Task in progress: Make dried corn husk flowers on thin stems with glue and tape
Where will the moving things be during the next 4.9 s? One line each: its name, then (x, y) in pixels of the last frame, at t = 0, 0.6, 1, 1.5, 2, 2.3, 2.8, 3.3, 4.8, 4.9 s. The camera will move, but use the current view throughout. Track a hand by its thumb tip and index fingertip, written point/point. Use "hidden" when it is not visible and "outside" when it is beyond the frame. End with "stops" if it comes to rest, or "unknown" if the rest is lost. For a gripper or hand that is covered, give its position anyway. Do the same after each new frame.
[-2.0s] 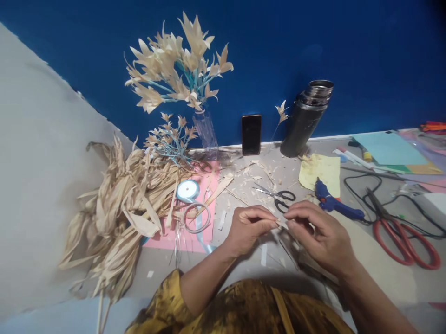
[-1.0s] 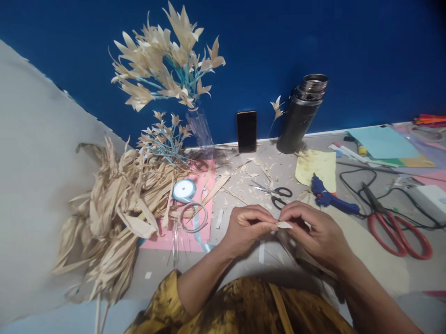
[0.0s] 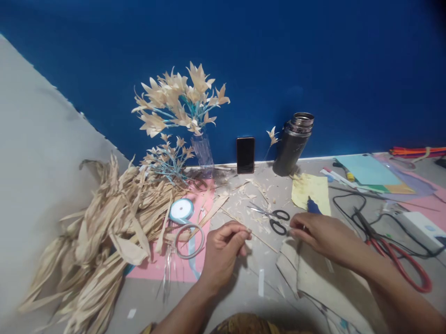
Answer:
blue hot glue gun: (314, 209) (314, 209) (314, 209) (314, 209) (314, 209) (314, 209) (314, 209) (314, 209) (321, 217) (321, 217)
unfinished corn husk flower on thin stem: (249, 233) (242, 234) (239, 230) (258, 217) (269, 224) (277, 233) (269, 226) (276, 227) (297, 193) (298, 194)
small corn husk petal: hidden hidden (247, 179) (264, 208) (271, 217) (279, 227) (275, 223) (279, 227) hidden hidden
left hand: (249, 231)/(250, 238) (243, 236)/(239, 240) (239, 230)/(235, 233) (253, 223)/(251, 225) (273, 227)/(269, 227) (278, 235)/(274, 236) (266, 225)/(260, 226) (277, 224)/(269, 224) (303, 184)/(294, 187) (303, 185)/(295, 187)
right hand: (292, 228)/(294, 233) (247, 180)/(249, 176) (243, 180)/(244, 176) (272, 208)/(265, 210) (284, 228)/(272, 227) (287, 216)/(282, 231) (282, 220)/(279, 226) (284, 225)/(281, 230) (332, 226)/(322, 214) (332, 226)/(324, 216)

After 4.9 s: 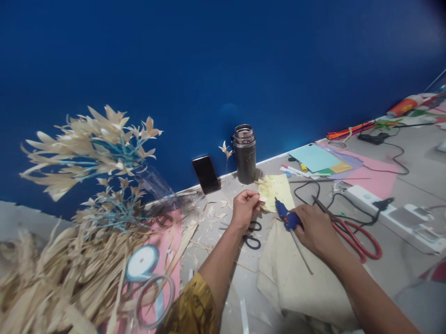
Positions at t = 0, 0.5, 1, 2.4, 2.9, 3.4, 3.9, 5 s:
blue hot glue gun: (289, 218) (280, 226) (285, 223) (287, 217) (285, 218) (287, 223) stops
unfinished corn husk flower on thin stem: (261, 203) (259, 202) (260, 202) (258, 201) (266, 203) (274, 206) (286, 211) (286, 214)
left hand: (262, 194)/(258, 197) (260, 193)/(256, 196) (260, 192)/(255, 196) (259, 192)/(253, 197) (265, 194)/(260, 198) (277, 202)/(273, 204) (284, 208)/(283, 214) (290, 214)/(287, 215)
right hand: (301, 224)/(293, 216) (292, 230)/(278, 221) (290, 228)/(280, 223) (293, 224)/(285, 220) (295, 215)/(290, 210) (278, 205)/(279, 211) (294, 203)/(290, 204) (290, 207)/(287, 209)

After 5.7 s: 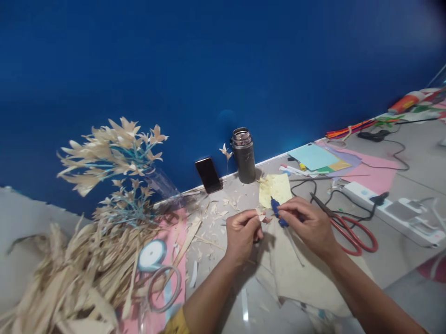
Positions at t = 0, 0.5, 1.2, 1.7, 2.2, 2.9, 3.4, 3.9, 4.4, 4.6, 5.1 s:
unfinished corn husk flower on thin stem: (263, 217) (236, 251) (235, 253) (237, 255) (234, 252) (228, 243) (235, 251) (232, 245) (233, 247) (237, 248) (239, 251)
left hand: (263, 214)/(266, 218) (238, 250)/(241, 254) (236, 250)/(238, 264) (236, 254)/(239, 262) (231, 247)/(236, 251) (223, 247)/(228, 254) (233, 253)/(234, 255) (230, 249)/(232, 255) (230, 247)/(235, 252) (237, 249)/(241, 254) (238, 252)/(241, 247)
right hand: (281, 210)/(278, 213) (238, 248)/(246, 251) (236, 251)/(242, 253) (238, 253)/(243, 256) (237, 256)/(245, 261) (238, 258)/(247, 264) (239, 254)/(250, 263) (238, 254)/(248, 260) (242, 240)/(242, 241) (241, 240)/(240, 241) (242, 243)/(245, 251)

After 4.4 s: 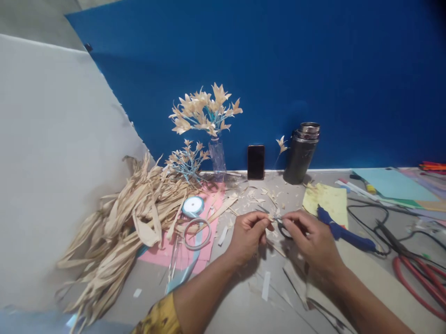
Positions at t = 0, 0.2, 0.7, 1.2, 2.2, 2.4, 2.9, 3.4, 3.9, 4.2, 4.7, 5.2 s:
unfinished corn husk flower on thin stem: (272, 222) (278, 224) (279, 227) (268, 224) (254, 205) (253, 203) (254, 203) (252, 202) (265, 217) stops
small corn husk petal: hidden hidden hidden hidden hidden hidden hidden hidden (266, 210) (267, 211) (271, 218) (272, 225)
left hand: (273, 218)/(274, 227) (278, 224)/(279, 231) (279, 227)/(279, 226) (273, 222)/(268, 226) (258, 209)/(252, 214) (257, 207)/(252, 215) (256, 209)/(251, 215) (255, 207)/(250, 213) (266, 219)/(261, 220) (269, 220)/(265, 222) stops
right hand: (285, 220)/(281, 223) (287, 217)/(281, 220) (286, 220)/(286, 230) (296, 222)/(289, 225) (279, 193)/(281, 196) (265, 187)/(266, 183) (263, 188)/(265, 184) unknown

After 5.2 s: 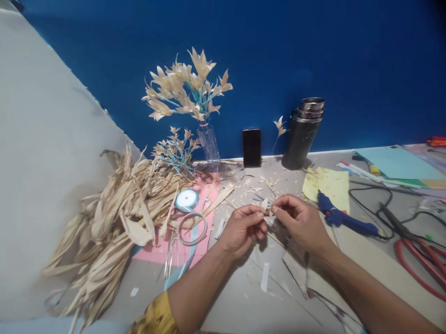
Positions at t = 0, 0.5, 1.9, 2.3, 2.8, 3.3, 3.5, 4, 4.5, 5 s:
unfinished corn husk flower on thin stem: (266, 210) (265, 208) (262, 213) (259, 216) (261, 215) (259, 215) (260, 215) (264, 215) stops
small corn husk petal: (270, 218) (271, 219) (264, 215) (261, 219) (263, 220) (264, 219) (264, 224) hidden hidden hidden
left hand: (267, 215)/(262, 215) (267, 214)/(261, 214) (264, 211)/(258, 214) (258, 210)/(258, 212) (265, 212)/(259, 212) (261, 211)/(258, 215) (262, 209)/(258, 215) (266, 211)/(261, 214) (270, 213)/(263, 217) (268, 214)/(259, 215)
right hand: (273, 207)/(274, 211) (275, 201)/(277, 209) (273, 223)/(264, 226) (263, 221)/(265, 224) (264, 224)/(266, 228) (270, 222)/(265, 220) (270, 218)/(264, 219) (267, 211)/(269, 221) (267, 218)/(273, 217) (282, 208)/(279, 212)

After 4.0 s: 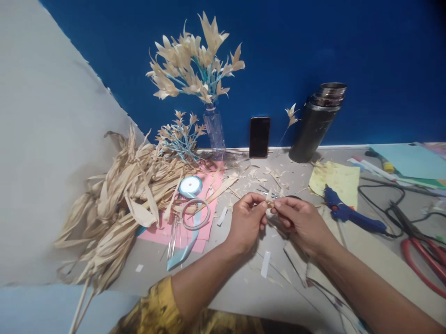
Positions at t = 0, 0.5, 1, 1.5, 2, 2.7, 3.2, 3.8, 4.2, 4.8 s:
unfinished corn husk flower on thin stem: (269, 205) (271, 204) (271, 202) (271, 203) (271, 199) (276, 204) (275, 206) (295, 193) (314, 181) (318, 184)
left hand: (272, 200)/(265, 204) (277, 203)/(268, 207) (275, 203)/(264, 204) (274, 202)/(265, 203) (275, 202)/(269, 204) (277, 205)/(269, 206) (277, 199)/(268, 202) (297, 187)/(284, 189) (315, 172)/(308, 174) (321, 179)/(315, 180)
right hand: (272, 201)/(273, 211) (273, 208)/(278, 208) (290, 199)/(285, 203) (273, 207)/(276, 204) (273, 203)/(278, 199) (278, 199)/(280, 210) (281, 195)/(281, 204) (311, 190)/(305, 198) (360, 219)/(345, 207) (357, 213)/(350, 204)

